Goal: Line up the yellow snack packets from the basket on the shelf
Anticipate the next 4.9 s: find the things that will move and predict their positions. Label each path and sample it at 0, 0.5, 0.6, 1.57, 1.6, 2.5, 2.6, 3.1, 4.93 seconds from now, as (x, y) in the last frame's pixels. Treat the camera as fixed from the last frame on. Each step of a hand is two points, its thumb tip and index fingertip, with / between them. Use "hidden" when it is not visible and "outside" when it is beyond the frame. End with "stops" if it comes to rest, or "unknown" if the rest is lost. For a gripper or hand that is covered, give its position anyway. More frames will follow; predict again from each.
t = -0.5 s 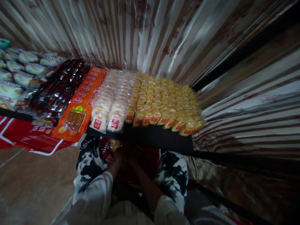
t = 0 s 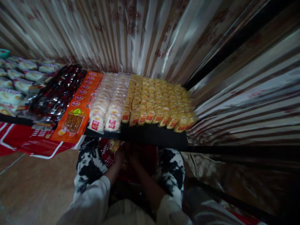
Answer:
yellow snack packet: hidden (130, 154) (132, 156) (159, 150) (159, 149) (192, 132) (192, 132) (191, 131) (189, 130)
right hand: (125, 149)/(125, 147) (135, 156)/(130, 153) (137, 157)/(133, 154) (168, 152)/(165, 145) (169, 151)/(166, 143) (196, 157)/(193, 144) (198, 157)/(193, 143) (194, 149)/(193, 137) (128, 153)/(126, 153)

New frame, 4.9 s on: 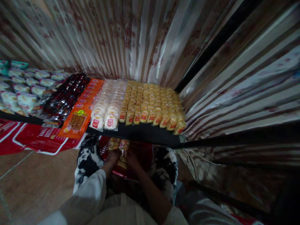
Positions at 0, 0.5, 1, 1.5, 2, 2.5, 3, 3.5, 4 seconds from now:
yellow snack packet: hidden hidden hidden hidden (129, 149) (139, 144) (148, 132) (151, 121) (151, 120)
right hand: (126, 151)/(124, 151) (119, 158)/(119, 159) (122, 157)/(120, 154) (122, 158)/(122, 156) (133, 157)/(131, 154) (144, 152)/(142, 149) (154, 146)/(155, 138) (157, 132)/(155, 125) (156, 132)/(155, 123)

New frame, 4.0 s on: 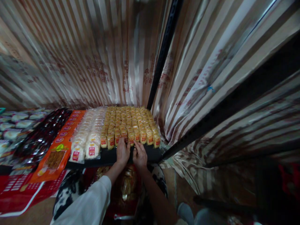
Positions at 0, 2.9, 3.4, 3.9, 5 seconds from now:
yellow snack packet: hidden hidden hidden (123, 172) (136, 139)
right hand: (136, 150)/(134, 141) (124, 179)/(124, 173) (123, 179)/(122, 175) (122, 175)/(121, 172) (141, 152)/(138, 144)

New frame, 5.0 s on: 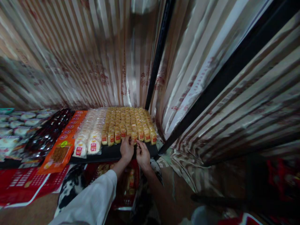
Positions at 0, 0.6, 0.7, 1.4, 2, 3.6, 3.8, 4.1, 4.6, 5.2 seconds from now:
yellow snack packet: hidden hidden hidden hidden hidden hidden hidden (117, 175) (115, 174) (118, 155)
right hand: (139, 147)/(136, 140) (141, 146)/(138, 138) (141, 146)/(139, 138) (142, 145)/(140, 137) (140, 145)/(140, 137) (120, 170)/(120, 171) (121, 174)/(118, 174) (119, 174)/(119, 170) (119, 173)/(119, 169) (121, 161)/(124, 156)

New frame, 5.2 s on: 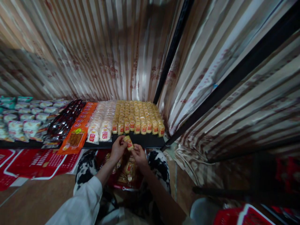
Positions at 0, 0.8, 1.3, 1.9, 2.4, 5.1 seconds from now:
yellow snack packet: (128, 143) (133, 128) stops
left hand: (127, 142)/(126, 137) (131, 128)/(130, 123) (131, 133)/(132, 130) (131, 137)/(134, 130) (132, 138)/(134, 130) (124, 166)/(124, 163)
right hand: (132, 148)/(133, 145) (138, 137)/(137, 131) (138, 138)/(137, 130) (138, 137)/(137, 130) (138, 137)/(137, 131) (124, 164)/(124, 162)

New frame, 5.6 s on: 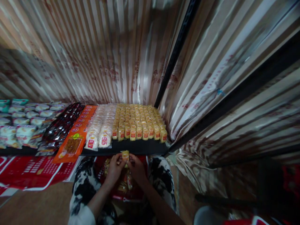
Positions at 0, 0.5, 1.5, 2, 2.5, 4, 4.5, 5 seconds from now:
yellow snack packet: (125, 156) (140, 145) (152, 135) stops
left hand: (125, 160)/(123, 155) (140, 148)/(138, 143) (151, 140)/(150, 135) (149, 142)/(152, 138) (151, 144)/(152, 136) (123, 181)/(121, 180) (121, 180)/(120, 181) (112, 176)/(115, 170)
right hand: (128, 161)/(126, 155) (144, 149)/(143, 143) (156, 147)/(154, 139) (156, 147)/(154, 138) (154, 147)/(154, 138) (124, 193)/(121, 190) unknown

